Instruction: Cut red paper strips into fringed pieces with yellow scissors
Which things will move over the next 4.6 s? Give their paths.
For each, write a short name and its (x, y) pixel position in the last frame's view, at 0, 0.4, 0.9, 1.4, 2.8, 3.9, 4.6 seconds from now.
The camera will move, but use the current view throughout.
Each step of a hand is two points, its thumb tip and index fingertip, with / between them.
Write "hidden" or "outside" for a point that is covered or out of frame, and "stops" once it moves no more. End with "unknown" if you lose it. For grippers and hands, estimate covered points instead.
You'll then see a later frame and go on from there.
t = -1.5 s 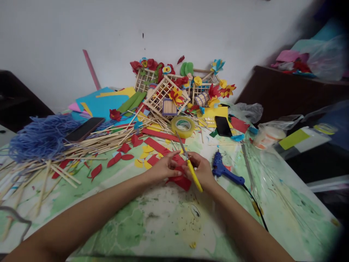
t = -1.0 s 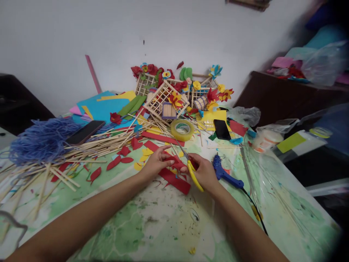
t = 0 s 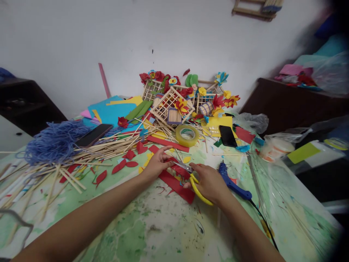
small red paper petal: (173, 162) (173, 163) (172, 163) (171, 160) (171, 159) (180, 170) (173, 162)
left hand: (175, 164)/(172, 147) (175, 164)/(172, 147) (175, 164)/(172, 147) (174, 161)/(170, 145) (174, 160)/(170, 145) (184, 177)/(181, 157) (175, 161)/(171, 146)
right hand: (188, 182)/(189, 165) (188, 183)/(189, 165) (188, 182)/(189, 167) (188, 181)/(190, 173) (186, 181)/(190, 176) (188, 179)/(184, 166) (190, 180)/(192, 164)

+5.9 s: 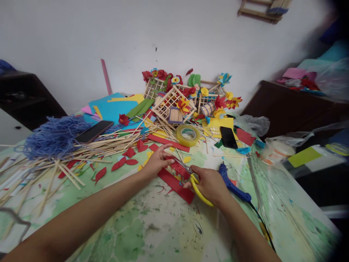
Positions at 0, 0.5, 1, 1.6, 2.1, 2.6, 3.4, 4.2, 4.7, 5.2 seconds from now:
yellow and red handled scissors: (194, 177) (194, 177) (193, 176) (193, 177) (195, 173) (191, 171) (190, 174) (202, 174) stops
small red paper petal: (172, 160) (171, 158) (170, 157) (171, 157) (158, 147) (131, 148) (133, 158) stops
red paper strip: (177, 186) (177, 186) (177, 186) (177, 186) (177, 186) (177, 186) (177, 191) (182, 174) (193, 164) (184, 159)
left hand: (175, 161)/(172, 145) (175, 159)/(172, 144) (173, 157)/(170, 143) (175, 160)/(171, 144) (162, 149)/(164, 141) (132, 149)/(137, 150) (170, 187)/(174, 184) (176, 171)/(176, 173) (182, 163)/(184, 167) (185, 169)/(184, 172)
right hand: (188, 181)/(190, 174) (188, 181)/(192, 175) (187, 181)/(193, 177) (188, 180)/(193, 176) (196, 173)/(198, 163) (195, 173)/(197, 164) (194, 174)/(197, 161) (184, 178)/(185, 173) (203, 170)/(199, 170) (182, 181)/(186, 181)

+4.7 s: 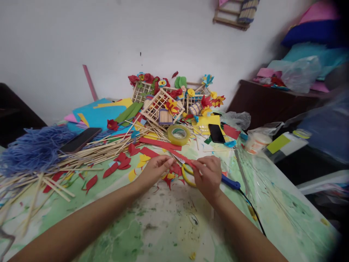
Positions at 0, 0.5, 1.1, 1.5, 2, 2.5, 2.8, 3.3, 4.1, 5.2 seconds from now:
red paper strip: (182, 158) (173, 155) (176, 160) (175, 159) (178, 159) (177, 157) (177, 158) (177, 155) (180, 155) (150, 158)
left hand: (174, 160)/(176, 164) (177, 166)/(176, 169) (175, 164)/(179, 170) (179, 169)/(179, 171) (179, 168)/(179, 170) (181, 177)/(180, 170) (181, 176)/(180, 169) (180, 174)/(177, 167) (175, 173)/(172, 152) (148, 142)/(155, 143)
right hand: (194, 165)/(190, 165) (175, 177)/(179, 177) (175, 173)/(184, 179) (178, 170)/(182, 175) (179, 169)/(184, 178) (179, 169)/(184, 177) (179, 169)/(182, 177) (178, 170)/(182, 178) (181, 166)/(184, 177) (194, 172)/(192, 162)

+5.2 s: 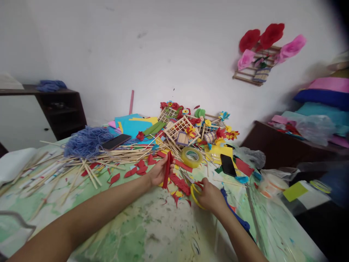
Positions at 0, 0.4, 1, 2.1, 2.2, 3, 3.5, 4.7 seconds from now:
yellow and red handled scissors: (193, 187) (196, 185) (193, 190) (193, 190) (193, 190) (198, 186) (202, 187) (197, 189)
red paper strip: (167, 170) (168, 170) (170, 172) (173, 169) (173, 168) (184, 186) (178, 180) (177, 175)
short red paper strip offcut: hidden hidden hidden hidden hidden hidden (188, 185) (187, 177)
left hand: (168, 156)/(173, 158) (173, 156)/(176, 159) (176, 159)/(178, 162) (179, 168)/(174, 174) (179, 168)/(173, 174) (185, 188)/(190, 190) (182, 172)/(183, 176) (184, 176)/(182, 176)
right hand: (201, 195)/(201, 185) (200, 191)/(192, 183) (199, 194)/(191, 198) (200, 187)/(192, 199) (198, 188)/(190, 197) (193, 187)/(193, 189) (192, 190)/(196, 182) (199, 190)/(199, 182)

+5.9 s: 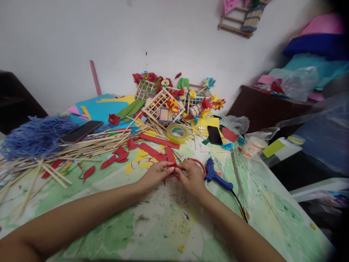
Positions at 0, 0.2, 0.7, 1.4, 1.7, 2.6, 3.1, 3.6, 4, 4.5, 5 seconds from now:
yellow and red handled scissors: (193, 163) (193, 163) (193, 163) (193, 163) (193, 163) (193, 163) (193, 163) (193, 163) (184, 167) (186, 164) (175, 171)
red paper strip: (174, 169) (174, 169) (174, 168) (174, 169) (173, 170) (170, 171) (171, 173) (168, 171) (159, 159) (153, 155) (153, 156)
left hand: (176, 168)/(177, 166) (176, 168)/(177, 165) (176, 168)/(178, 166) (175, 165)/(173, 168) (175, 165)/(173, 171) (168, 162)/(169, 167) (171, 168)/(173, 172) (168, 166)/(168, 169) (164, 162)/(161, 156) (158, 157)/(154, 148) (158, 159)/(153, 150)
right hand: (177, 169)/(176, 172) (175, 169)/(177, 172) (177, 166)/(179, 170) (177, 166)/(179, 173) (176, 166)/(178, 176) (174, 170)/(178, 179) (175, 172)/(173, 172) (173, 176)/(169, 179) (188, 166)/(191, 163) (191, 169)/(192, 159) (174, 176)/(176, 162)

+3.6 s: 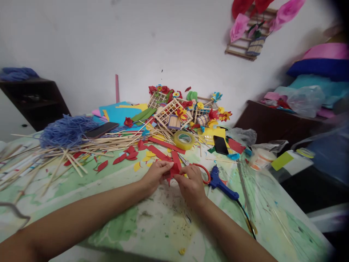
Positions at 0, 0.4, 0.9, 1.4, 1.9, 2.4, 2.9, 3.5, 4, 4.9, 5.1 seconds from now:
yellow and red handled scissors: (195, 169) (188, 170) (191, 168) (180, 172) (179, 174) (179, 175) (179, 175) (180, 172) (184, 171) (182, 174) (181, 175)
red paper strip: (173, 170) (166, 159) (161, 155) (161, 156) (162, 156) (162, 157) (161, 155) (160, 153) (174, 181) (162, 155) (162, 157)
left hand: (174, 165)/(174, 169) (170, 162)/(168, 157) (165, 156)/(162, 149) (166, 158)/(161, 150) (166, 158)/(162, 149) (167, 159)/(163, 149) (166, 157)/(163, 147) (164, 155)/(161, 145) (176, 185)/(181, 166) (165, 156)/(161, 147) (167, 159)/(163, 148)
right hand: (178, 176)/(173, 179) (193, 170)/(195, 167) (196, 174)/(197, 164) (179, 178)/(181, 164) (175, 181)/(177, 165) (176, 181)/(177, 166) (177, 180)/(177, 170) (177, 177)/(178, 172) (176, 178)/(180, 165) (179, 178)/(180, 166) (178, 180)/(179, 167)

